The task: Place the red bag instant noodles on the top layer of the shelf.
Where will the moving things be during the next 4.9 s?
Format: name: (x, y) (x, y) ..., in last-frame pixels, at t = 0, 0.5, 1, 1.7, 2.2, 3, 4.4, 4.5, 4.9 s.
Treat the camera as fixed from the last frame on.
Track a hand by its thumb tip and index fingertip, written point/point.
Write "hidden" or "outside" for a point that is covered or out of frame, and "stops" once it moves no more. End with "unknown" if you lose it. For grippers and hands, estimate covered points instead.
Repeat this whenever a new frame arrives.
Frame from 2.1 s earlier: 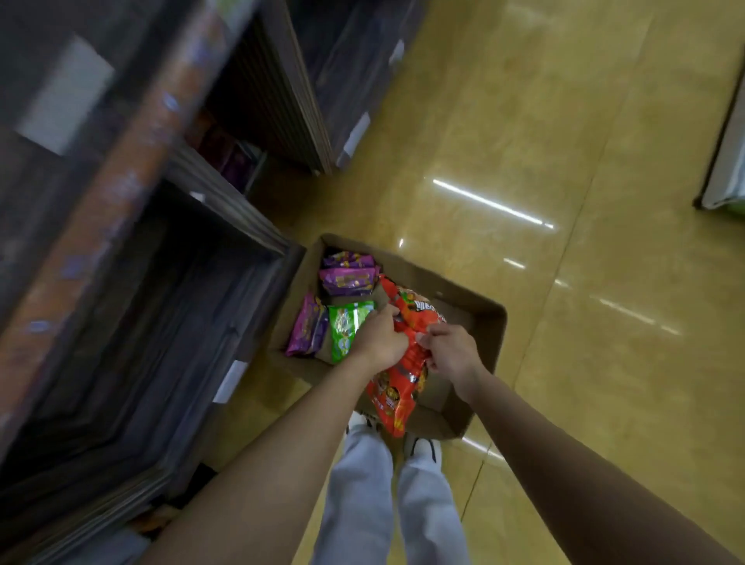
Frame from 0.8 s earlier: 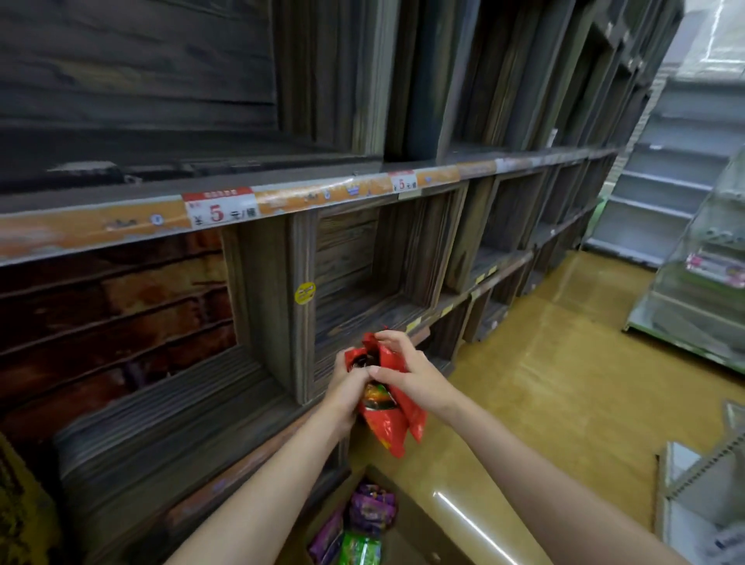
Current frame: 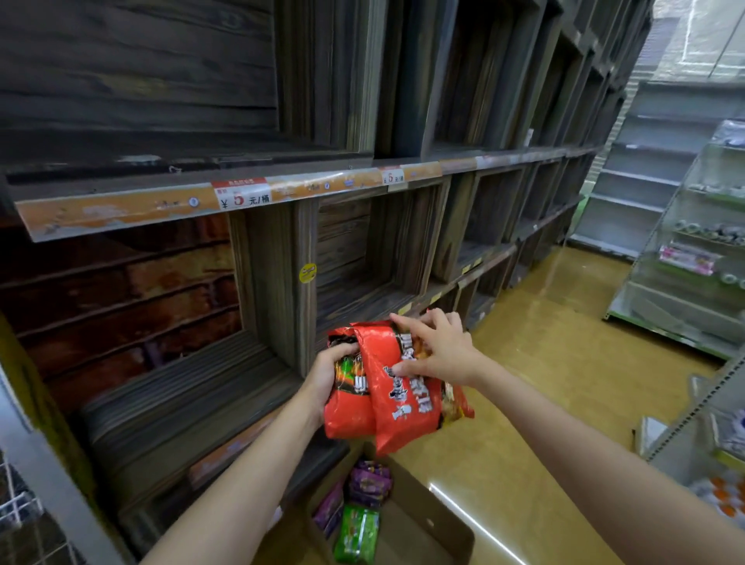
red instant noodle bag: (349, 390) (459, 383) (487, 367) (524, 559) (266, 504) hidden hidden hidden hidden
red instant noodle bag: (404, 387) (512, 361) (563, 356) (546, 497) (392, 442) outside hidden hidden outside
left hand: (362, 347)/(377, 357) (446, 340)/(461, 351) (452, 328)/(471, 340) (456, 409)/(488, 458) (244, 478)/(255, 461) outside unknown
right hand: (390, 365)/(391, 313) (527, 326)/(543, 341) (590, 328)/(562, 329) (529, 429)/(499, 431) (411, 396)/(390, 408) outside outside outside outside

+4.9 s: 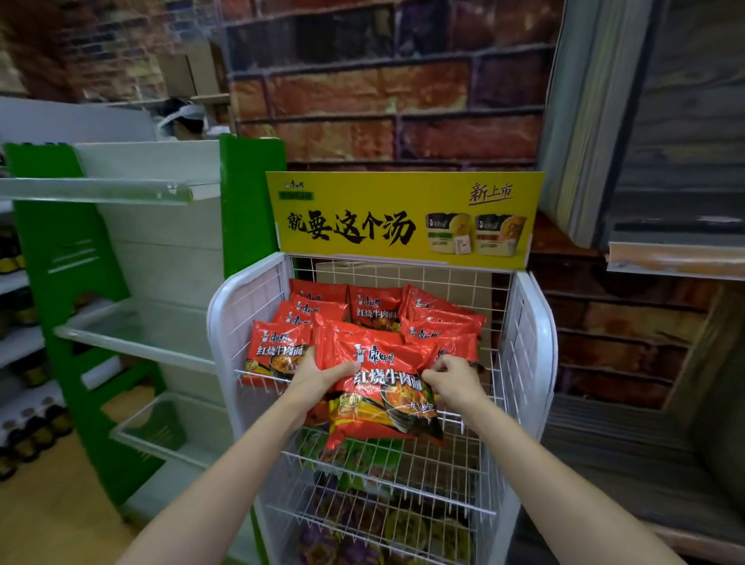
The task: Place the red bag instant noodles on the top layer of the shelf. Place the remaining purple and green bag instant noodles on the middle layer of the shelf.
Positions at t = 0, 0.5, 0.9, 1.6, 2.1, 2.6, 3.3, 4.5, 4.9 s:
red instant noodle bag: (326, 355) (326, 330) (352, 323) (424, 341) (414, 367) (416, 365) (412, 369) stops
red instant noodle bag: (384, 387) (382, 356) (436, 346) (471, 383) stops
left hand: (368, 365)/(339, 347) (360, 332)/(340, 328) (353, 307)/(338, 314) (421, 344)/(412, 330) (389, 349)/(372, 322) (421, 361)/(421, 353) (587, 499)/(593, 505) outside outside
right hand: (422, 373)/(429, 377) (392, 334)/(408, 340) (449, 337)/(462, 328) (449, 341)/(456, 340) (433, 373)/(453, 353) (444, 383)/(460, 370) (601, 506)/(601, 500) outside outside

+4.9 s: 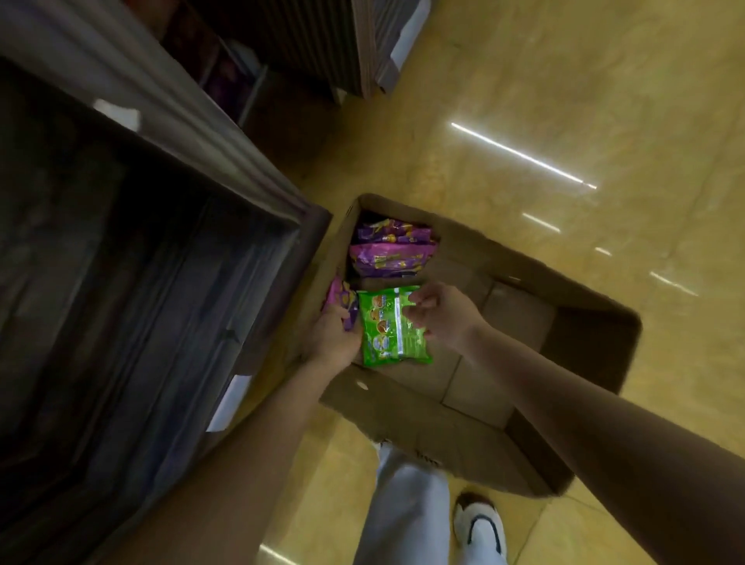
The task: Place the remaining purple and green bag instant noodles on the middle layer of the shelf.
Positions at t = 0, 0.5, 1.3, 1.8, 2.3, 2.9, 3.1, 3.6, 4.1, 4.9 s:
purple instant noodle bag: (340, 302) (339, 303) (440, 359) hidden hidden hidden hidden hidden hidden hidden
purple instant noodle bag: (391, 259) (383, 266) (507, 376) hidden hidden hidden hidden hidden hidden hidden
left hand: (357, 318)/(349, 314) (352, 339)/(345, 320) (479, 453)/(508, 410) unknown
right hand: (403, 310)/(408, 304) (411, 269)/(406, 255) (476, 424)/(481, 386) unknown

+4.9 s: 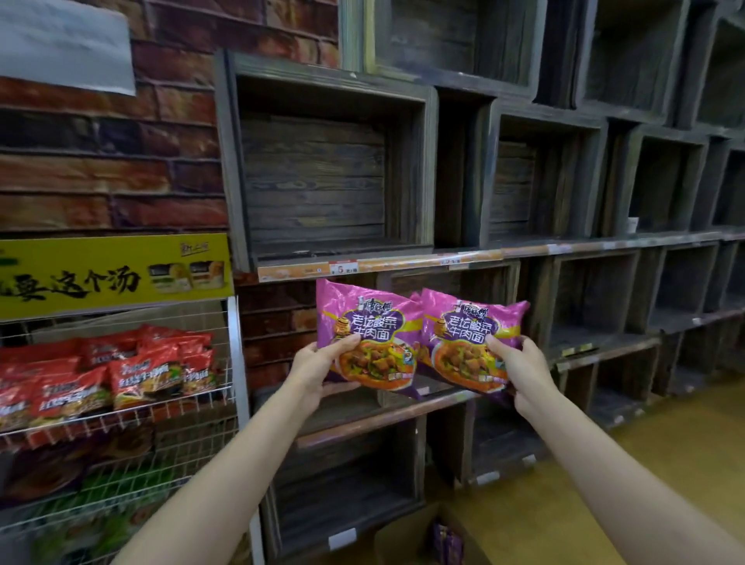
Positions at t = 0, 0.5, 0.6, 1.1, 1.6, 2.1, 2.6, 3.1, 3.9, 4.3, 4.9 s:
purple instant noodle bag: (369, 338) (277, 357) (253, 364) (76, 429) outside (17, 507) (47, 481) (46, 487) (98, 477) hidden hidden
purple instant noodle bag: (469, 343) (376, 354) (351, 357) (176, 395) (73, 456) (100, 478) (113, 466) (116, 454) (144, 453) hidden hidden
left hand: (361, 337)/(352, 338) (271, 355)/(259, 358) (242, 361)/(236, 368) (67, 430)/(67, 444) outside (5, 520)/outside (32, 489)/(30, 495) (28, 497)/(2, 490) (220, 511)/(224, 514) (330, 520)/(329, 518) (420, 541)/(418, 536)
right hand: (483, 338)/(494, 337) (390, 337)/(398, 333) (364, 341)/(371, 336) (186, 381)/(193, 376) (91, 443)/(103, 441) (120, 472)/(122, 470) (126, 456)/(124, 461) (126, 447)/(143, 447) (231, 495)/(231, 498) (337, 515)/(338, 518) (442, 537)/(442, 538)

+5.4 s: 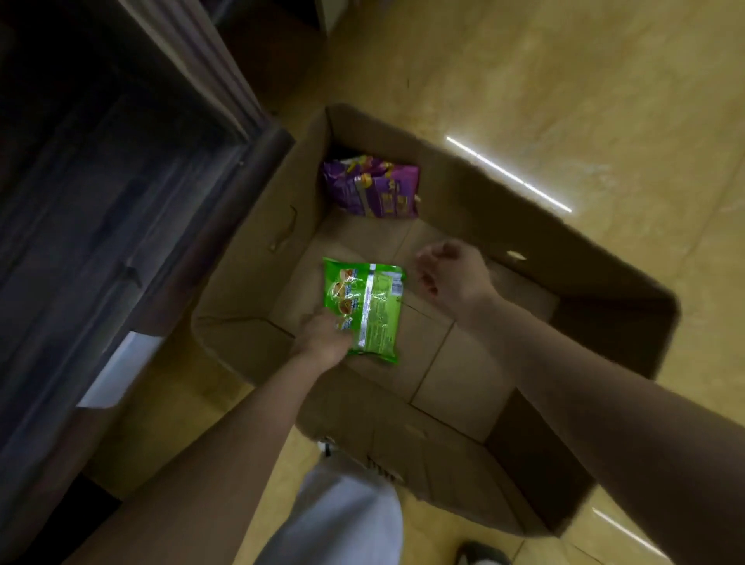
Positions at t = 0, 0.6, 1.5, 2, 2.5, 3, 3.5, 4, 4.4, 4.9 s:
purple instant noodle bag: (372, 188) (377, 221) hidden hidden hidden hidden hidden hidden hidden hidden
left hand: (351, 329)/(335, 315) (375, 309)/(357, 308) unknown
right hand: (428, 264)/(425, 257) (400, 217)/(401, 222) unknown

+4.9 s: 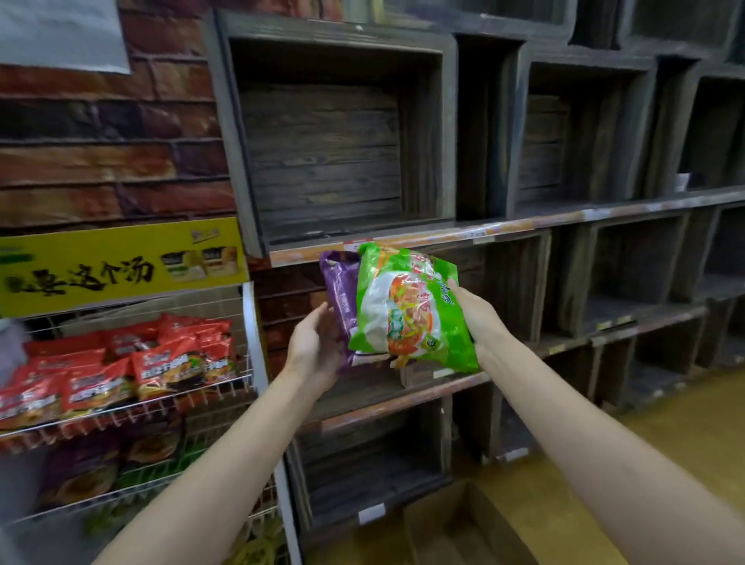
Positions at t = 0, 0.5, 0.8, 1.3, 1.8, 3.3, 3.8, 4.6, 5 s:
purple instant noodle bag: (343, 297) (260, 332) (183, 354) (120, 397) (66, 469) (129, 450) (155, 457) stops
green instant noodle bag: (410, 309) (306, 307) (292, 322) (175, 355) (128, 422) (168, 455) (74, 534) (111, 544) (111, 528)
left hand: (334, 305)/(360, 304) (252, 324)/(288, 330) (177, 353)/(157, 357) (126, 383)/(102, 381) (28, 446)/(29, 431) (125, 458)/(115, 460) (55, 520)/(64, 528) (79, 558)/(91, 562) (94, 550)/(101, 545)
right hand: (442, 285)/(426, 290) (327, 296)/(316, 305) (319, 284)/(305, 291) (198, 315)/(182, 323) (155, 396)/(146, 409) (187, 431)/(186, 434) (97, 492)/(92, 506) (124, 542)/(134, 534) (127, 524)/(136, 512)

